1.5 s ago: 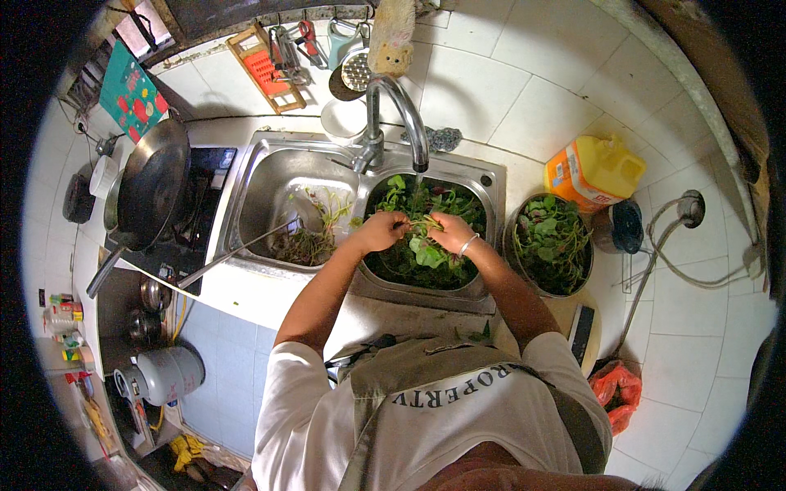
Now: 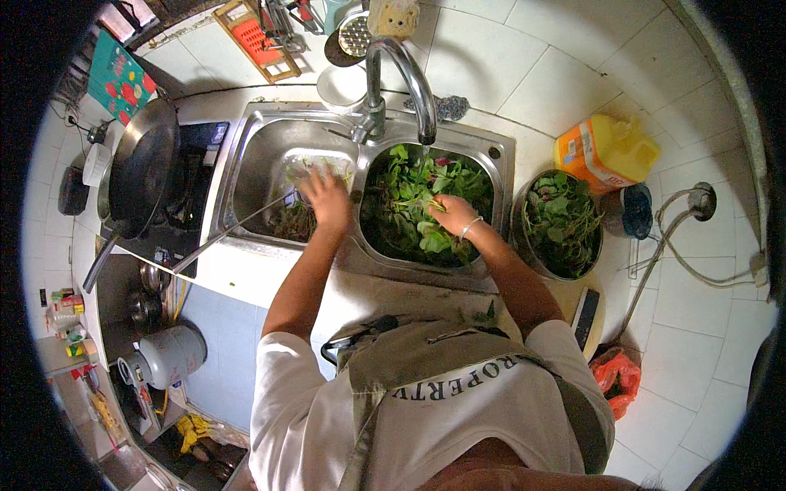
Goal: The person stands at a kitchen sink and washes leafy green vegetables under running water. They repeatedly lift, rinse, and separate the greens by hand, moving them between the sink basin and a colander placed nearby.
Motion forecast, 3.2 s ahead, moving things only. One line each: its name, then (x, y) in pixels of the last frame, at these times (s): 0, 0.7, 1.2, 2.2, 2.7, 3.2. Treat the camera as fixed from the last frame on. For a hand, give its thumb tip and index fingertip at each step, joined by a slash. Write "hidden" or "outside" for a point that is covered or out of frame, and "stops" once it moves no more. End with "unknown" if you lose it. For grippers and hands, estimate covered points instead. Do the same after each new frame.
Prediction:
bunch of leafy greens: (432, 231) (434, 228) (438, 217) (440, 216) (434, 211) (433, 234)
left hand: (348, 197)/(344, 188) (423, 211)/(426, 209) (424, 201)/(427, 204) (413, 200)/(410, 200) stops
right hand: (428, 208)/(433, 204) (431, 212)/(431, 195) (432, 200)/(437, 193) (449, 209)/(447, 191) (435, 198)/(442, 190) (423, 213)/(431, 210)

